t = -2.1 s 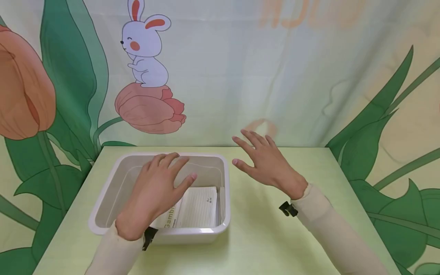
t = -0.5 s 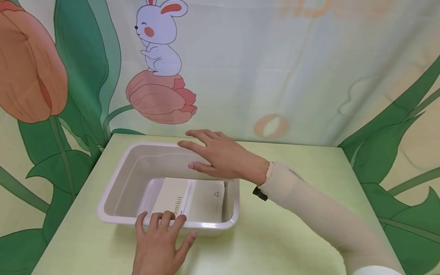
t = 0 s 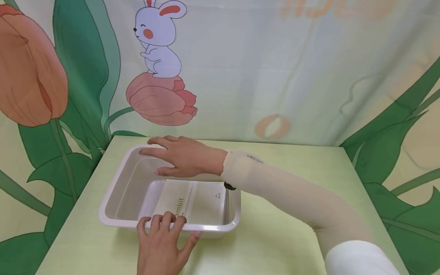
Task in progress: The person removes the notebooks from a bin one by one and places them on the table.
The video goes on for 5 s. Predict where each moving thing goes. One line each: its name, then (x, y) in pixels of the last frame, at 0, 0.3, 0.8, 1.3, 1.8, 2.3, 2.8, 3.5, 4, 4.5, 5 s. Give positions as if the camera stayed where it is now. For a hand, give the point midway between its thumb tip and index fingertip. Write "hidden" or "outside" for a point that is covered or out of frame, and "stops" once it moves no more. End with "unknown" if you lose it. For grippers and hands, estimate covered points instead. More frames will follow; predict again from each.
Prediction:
cream Gambit notebook: (191, 202) (191, 202) (191, 202) (191, 202) (193, 204) (193, 204) (190, 201) (174, 167) (220, 129) (286, 144) (278, 169)
right hand: (153, 160) (149, 172) (155, 186) (168, 193) (169, 192) (168, 190) (163, 184) (159, 137) (219, 98) (289, 120) (272, 145)

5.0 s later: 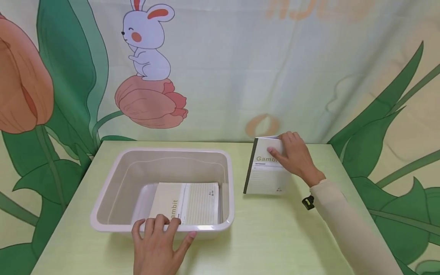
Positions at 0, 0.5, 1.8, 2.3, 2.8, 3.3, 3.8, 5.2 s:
cream Gambit notebook: (268, 167) (260, 162) stops
right hand: (263, 144) (249, 138) (240, 130) (221, 130) (189, 142) (151, 154) (152, 181) (164, 196)

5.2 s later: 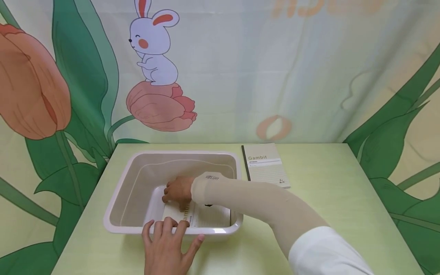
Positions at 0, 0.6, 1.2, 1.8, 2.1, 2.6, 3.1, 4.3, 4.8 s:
cream Gambit notebook: (196, 209) (195, 208) (195, 209) (195, 207) (191, 203) (176, 183) (179, 168) (290, 156) (308, 168)
right hand: (174, 199) (171, 194) (172, 192) (170, 191) (166, 183) (165, 161) (177, 136) (291, 129) (301, 142)

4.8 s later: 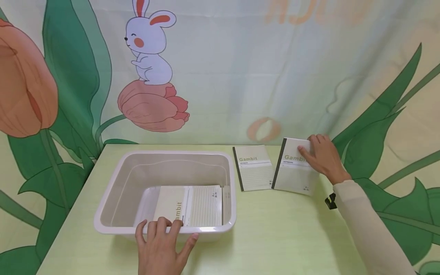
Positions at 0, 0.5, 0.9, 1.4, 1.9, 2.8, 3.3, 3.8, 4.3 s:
right hand: (290, 144) (291, 143) (288, 140) (282, 136) (276, 130) (257, 125) (239, 131) (211, 137) (176, 151)

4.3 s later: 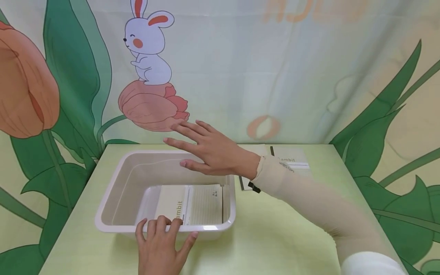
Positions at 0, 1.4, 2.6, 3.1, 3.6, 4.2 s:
right hand: (175, 150) (152, 196) (168, 203) (168, 201) (168, 199) (161, 188)

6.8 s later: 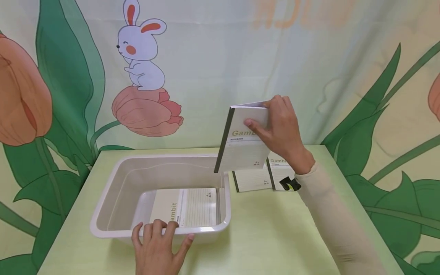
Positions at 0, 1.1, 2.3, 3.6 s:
cream Gambit notebook: (244, 140) (271, 194) (263, 218) (262, 217)
right hand: (245, 119) (258, 166) (246, 184) (230, 155)

